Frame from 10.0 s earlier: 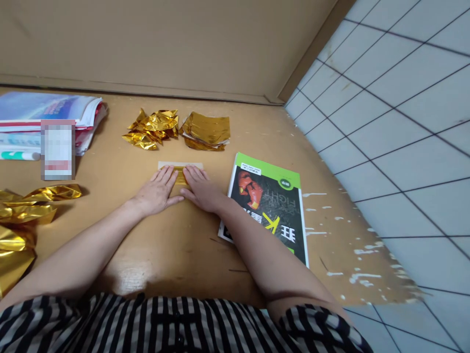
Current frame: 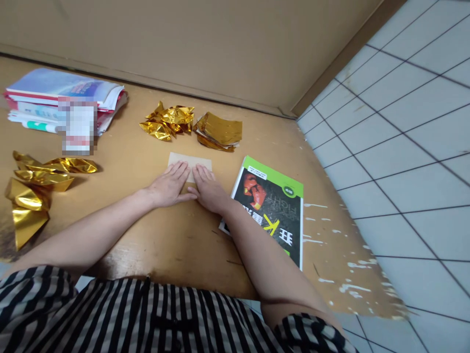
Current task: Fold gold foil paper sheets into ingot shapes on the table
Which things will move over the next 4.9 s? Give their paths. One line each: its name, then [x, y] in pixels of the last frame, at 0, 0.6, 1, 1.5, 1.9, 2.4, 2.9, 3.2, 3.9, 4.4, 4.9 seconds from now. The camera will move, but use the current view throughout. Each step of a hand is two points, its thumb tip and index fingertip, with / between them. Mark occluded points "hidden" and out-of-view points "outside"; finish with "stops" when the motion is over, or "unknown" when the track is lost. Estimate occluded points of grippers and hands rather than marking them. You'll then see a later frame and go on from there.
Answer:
left hand: [196, 195]/[191, 169] [197, 197]/[193, 171] [185, 191]/[183, 167] [186, 192]/[183, 167] [192, 191]/[187, 167] [201, 197]/[203, 172] [191, 194]/[191, 170] unknown
right hand: [183, 185]/[189, 168] [183, 185]/[188, 168] [182, 185]/[188, 167] [177, 190]/[181, 170] [184, 189]/[190, 169] [187, 191]/[189, 169] [184, 189]/[190, 169] [184, 187]/[191, 169] [185, 184]/[188, 170] [204, 175]/[205, 177] [204, 175]/[204, 177]

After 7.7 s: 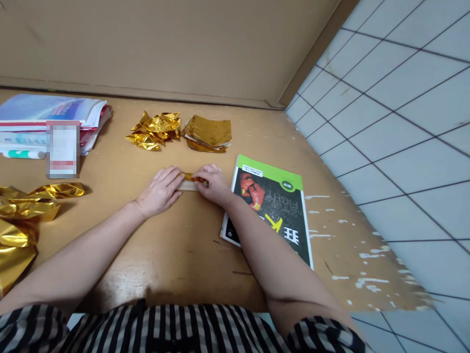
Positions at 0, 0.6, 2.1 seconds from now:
left hand: [180, 190]/[187, 177] [176, 185]/[178, 185] [183, 196]/[184, 175]
right hand: [194, 181]/[188, 179] [193, 183]/[185, 180] [181, 193]/[176, 178]

